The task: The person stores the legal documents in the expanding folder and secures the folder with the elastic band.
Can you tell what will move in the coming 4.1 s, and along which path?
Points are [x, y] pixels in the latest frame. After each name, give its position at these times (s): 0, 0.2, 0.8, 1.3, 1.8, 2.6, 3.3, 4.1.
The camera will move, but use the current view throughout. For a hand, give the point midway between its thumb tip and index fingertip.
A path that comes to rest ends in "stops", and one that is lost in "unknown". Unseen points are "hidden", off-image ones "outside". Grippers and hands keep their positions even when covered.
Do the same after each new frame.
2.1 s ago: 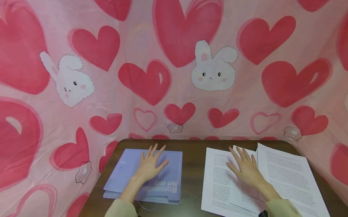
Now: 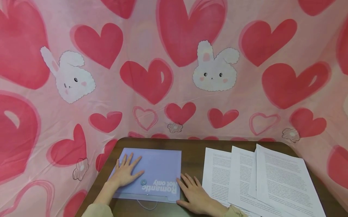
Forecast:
purple expanding folder: [147, 173] [146, 173] [148, 175] [149, 176] [150, 176] [154, 177] [155, 178] [156, 183]
left hand: [141, 165] [141, 167] [140, 170] [141, 171] [140, 165] [142, 169] [143, 171] [150, 179]
right hand: [176, 193] [176, 193] [179, 189] [184, 184] [185, 184] [192, 175] [188, 188] [190, 181]

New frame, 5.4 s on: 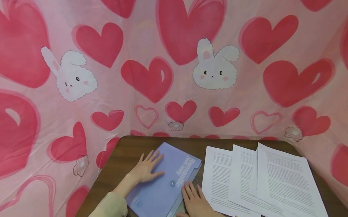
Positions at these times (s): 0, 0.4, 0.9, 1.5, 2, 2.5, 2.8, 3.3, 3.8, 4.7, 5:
left hand: [163, 165] [167, 161] [169, 162] [167, 163] [165, 166] [164, 162] [174, 153] [183, 151] [182, 152] [178, 150] [177, 150]
right hand: [179, 202] outside outside outside outside [190, 206] stops

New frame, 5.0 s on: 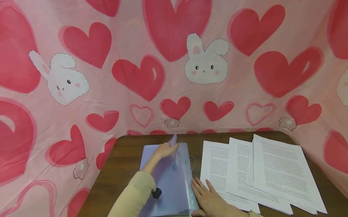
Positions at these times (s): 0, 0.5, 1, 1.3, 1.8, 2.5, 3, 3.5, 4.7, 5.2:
left hand: [174, 147] [171, 145] [169, 144] [172, 145] [174, 148] [172, 148] [172, 147] [170, 144] [161, 142] [155, 140]

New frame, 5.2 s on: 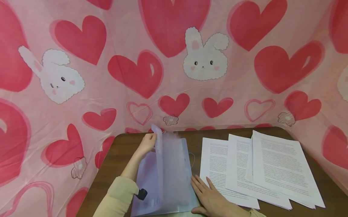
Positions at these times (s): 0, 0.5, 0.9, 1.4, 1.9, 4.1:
right hand: [190, 198] [190, 199] [189, 198] [189, 198] [192, 194] [307, 162]

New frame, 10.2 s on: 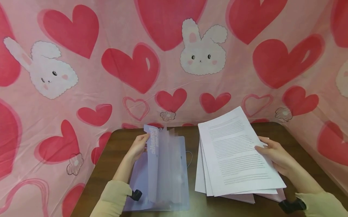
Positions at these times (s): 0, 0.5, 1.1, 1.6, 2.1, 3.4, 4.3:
stack of printed documents: [237, 153] [216, 163] [211, 158] [210, 166] [201, 160] [185, 161] [175, 162]
right hand: [257, 143] [232, 148] [227, 144] [221, 149] [212, 143] [201, 150] [190, 152]

